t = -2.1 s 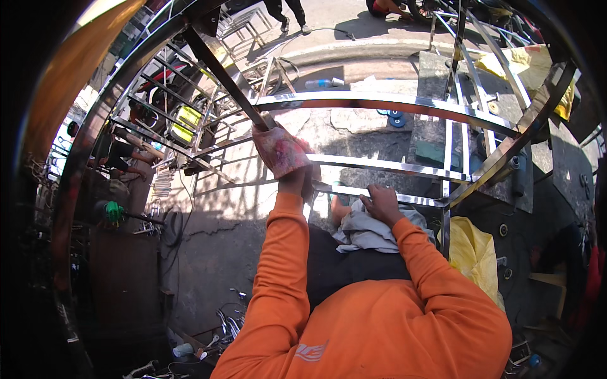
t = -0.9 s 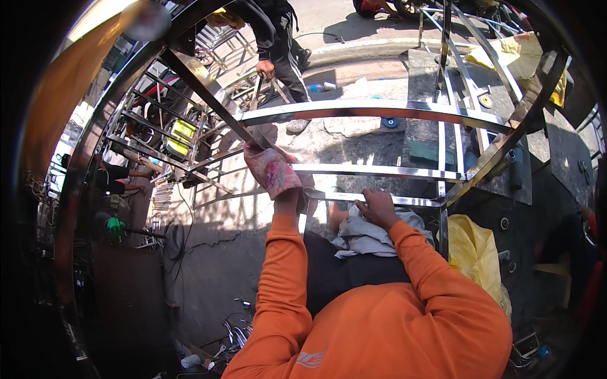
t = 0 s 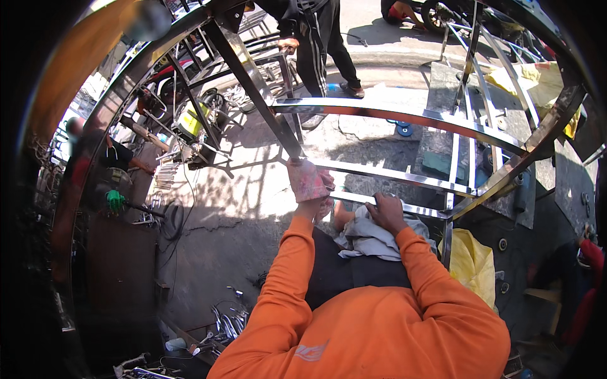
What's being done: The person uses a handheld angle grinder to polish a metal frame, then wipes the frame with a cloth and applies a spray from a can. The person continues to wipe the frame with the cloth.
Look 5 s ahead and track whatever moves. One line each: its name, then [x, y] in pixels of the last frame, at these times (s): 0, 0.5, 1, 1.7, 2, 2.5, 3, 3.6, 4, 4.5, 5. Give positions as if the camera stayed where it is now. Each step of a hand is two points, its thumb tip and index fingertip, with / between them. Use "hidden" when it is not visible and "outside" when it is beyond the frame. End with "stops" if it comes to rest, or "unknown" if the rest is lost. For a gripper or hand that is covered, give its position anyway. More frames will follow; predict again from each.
pink patterned cloth: [308, 181] [285, 145] [296, 168] [285, 146] [313, 194] [306, 221] [321, 210] [326, 209] [325, 213] stops
left hand: [317, 163]/[312, 157] [291, 126]/[286, 121] [299, 144]/[291, 140] [306, 141]/[279, 122] [322, 193]/[319, 181] [315, 222]/[313, 217] [345, 212]/[337, 199] [346, 211]/[342, 198] [344, 214]/[342, 203] [345, 217]/[343, 203] [343, 219]/[346, 211]
right hand: [367, 206]/[376, 201] [366, 202]/[376, 202] [367, 201]/[376, 200] [366, 201]/[375, 200] [367, 201]/[375, 199] [368, 201]/[376, 200] [367, 201]/[375, 201] [367, 202]/[375, 200] [370, 200]/[375, 194] [379, 197]/[381, 192] [378, 200]/[379, 195]

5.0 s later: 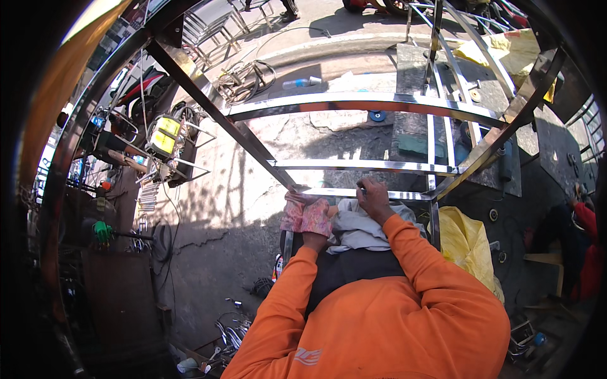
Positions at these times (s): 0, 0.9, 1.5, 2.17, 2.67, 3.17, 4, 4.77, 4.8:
pink patterned cloth: [307, 214] [309, 207] [308, 205] [302, 205] [258, 153] [290, 182] [211, 77] [251, 175] [241, 169]
left hand: [326, 215]/[327, 207] [334, 207]/[324, 192] [335, 204]/[321, 189] [317, 205]/[310, 199] [275, 152]/[260, 138] [286, 166]/[282, 159] [210, 69]/[197, 55] [249, 157]/[242, 150] [240, 148]/[232, 140]
right hand: [359, 191]/[359, 186] [356, 192]/[359, 190] [356, 191]/[360, 189] [356, 190]/[362, 190] [355, 191]/[361, 191] [354, 191]/[360, 191] [354, 189]/[361, 189] [437, 177]/[428, 181] [445, 175]/[436, 178]

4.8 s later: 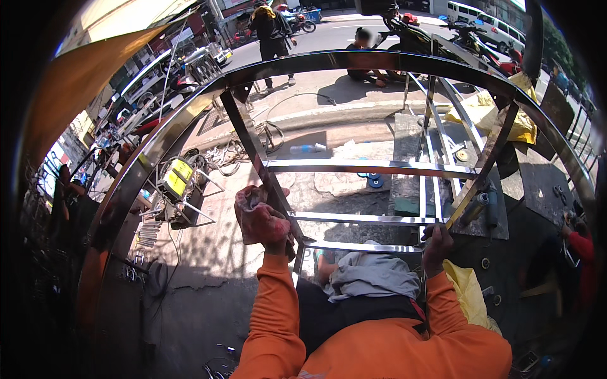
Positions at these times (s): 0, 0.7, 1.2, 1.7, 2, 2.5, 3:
pink patterned cloth: [262, 218] [249, 131] [290, 227] [270, 257] [195, 292] [161, 216] [161, 103]
shiny steel tube frame: [372, 167] [373, 165] [367, 160] [384, 168] [377, 168] [377, 171] [357, 82]
left hand: [263, 199]/[256, 191] [243, 98]/[231, 87] [302, 217]/[296, 207] [290, 256]/[286, 248] [231, 265]/[223, 257] [129, 183]/[123, 171] [119, 41]/[123, 33]
right hand: [434, 226]/[426, 231] [470, 216]/[462, 214] [495, 189]/[488, 186] [580, 199]/[597, 171] unknown

